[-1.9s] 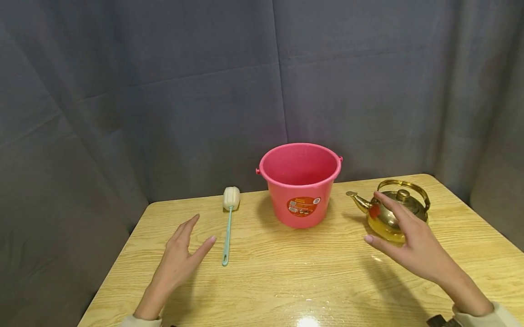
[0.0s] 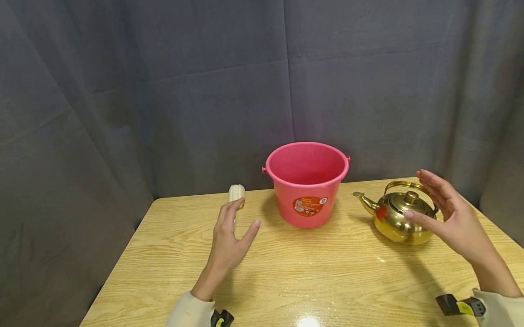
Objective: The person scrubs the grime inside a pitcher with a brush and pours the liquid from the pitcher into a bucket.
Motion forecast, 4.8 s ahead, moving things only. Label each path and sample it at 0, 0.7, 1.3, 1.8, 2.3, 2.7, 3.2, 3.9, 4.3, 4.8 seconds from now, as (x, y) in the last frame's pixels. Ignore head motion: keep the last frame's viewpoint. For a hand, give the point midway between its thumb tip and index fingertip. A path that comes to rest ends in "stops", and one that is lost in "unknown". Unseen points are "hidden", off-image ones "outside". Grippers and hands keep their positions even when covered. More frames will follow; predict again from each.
left hand: (254, 207) (277, 207) (298, 206) (313, 213) (320, 217) (322, 219) (326, 221) (329, 223) stops
right hand: (406, 193) (414, 193) (419, 193) (420, 194) (421, 195) (420, 200) (416, 201) (413, 201) stops

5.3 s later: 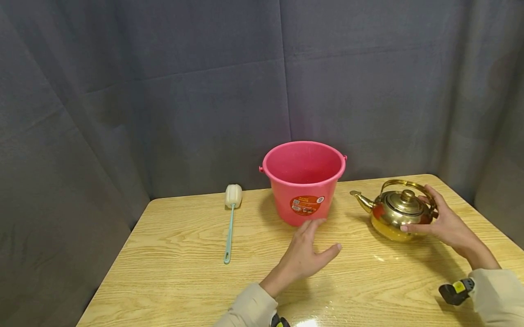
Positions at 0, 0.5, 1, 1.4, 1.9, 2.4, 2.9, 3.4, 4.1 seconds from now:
gold metal teapot: (402, 216) (401, 217) (401, 217) (402, 219) (401, 223) (400, 226) (398, 228) (397, 229) (396, 233)
gold teapot lid with knob: (407, 201) (407, 201) (406, 203) (406, 205) (405, 208) (404, 210) (403, 213) (402, 215) (400, 217)
left hand: (330, 227) (336, 230) (341, 230) (344, 230) (350, 231) (354, 230) (358, 232) (363, 232) (369, 233)
right hand: (408, 201) (408, 203) (409, 203) (409, 205) (408, 208) (407, 210) (406, 212) (405, 214) (403, 217)

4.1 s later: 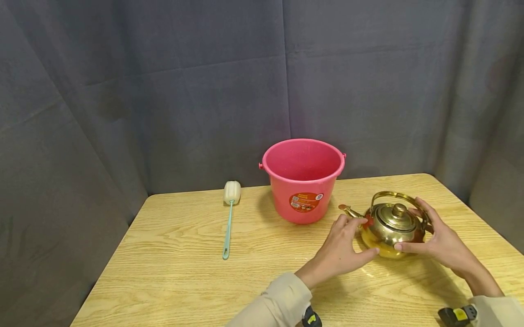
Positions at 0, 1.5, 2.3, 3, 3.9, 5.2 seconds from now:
gold metal teapot: (393, 232) (395, 241) (396, 242) stops
gold teapot lid with knob: (397, 216) (396, 225) (396, 226) (397, 226) (398, 228) (403, 227)
left hand: (367, 231) (379, 221) (386, 213) (400, 218) (398, 221) (405, 219)
right hand: (400, 216) (399, 225) stops

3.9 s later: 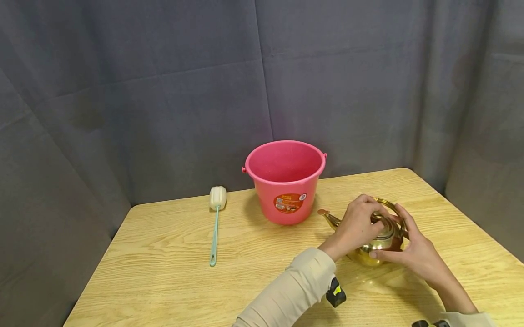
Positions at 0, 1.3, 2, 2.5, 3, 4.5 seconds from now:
gold teapot lid with knob: (379, 223) (383, 222) (377, 225) (367, 224) (355, 228) (298, 234)
left hand: (379, 216) (384, 214) (374, 216) (365, 217) (352, 219) (298, 225)

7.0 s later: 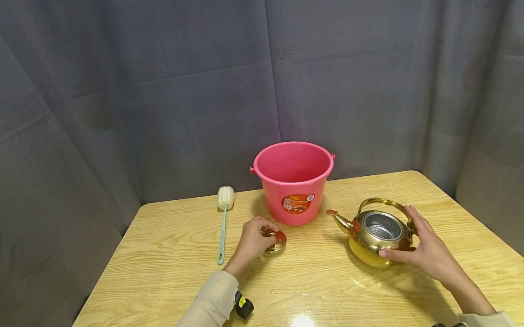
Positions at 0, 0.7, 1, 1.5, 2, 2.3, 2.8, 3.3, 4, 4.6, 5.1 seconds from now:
left hand: (277, 231) (278, 232) (277, 232) (278, 232) (284, 225) (294, 222) (315, 212) (327, 209) (341, 212) (355, 215) (362, 218)

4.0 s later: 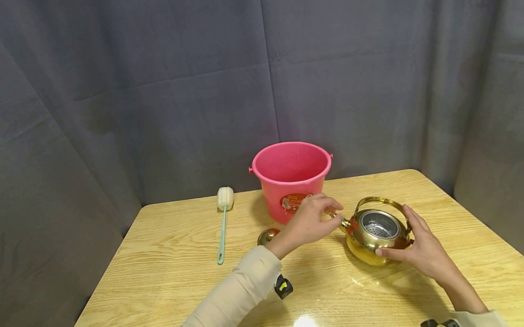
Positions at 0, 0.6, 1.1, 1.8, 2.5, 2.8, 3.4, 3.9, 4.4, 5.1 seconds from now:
left hand: (338, 211) (352, 214) (359, 217) (372, 219) (380, 231) (380, 232) (380, 235) stops

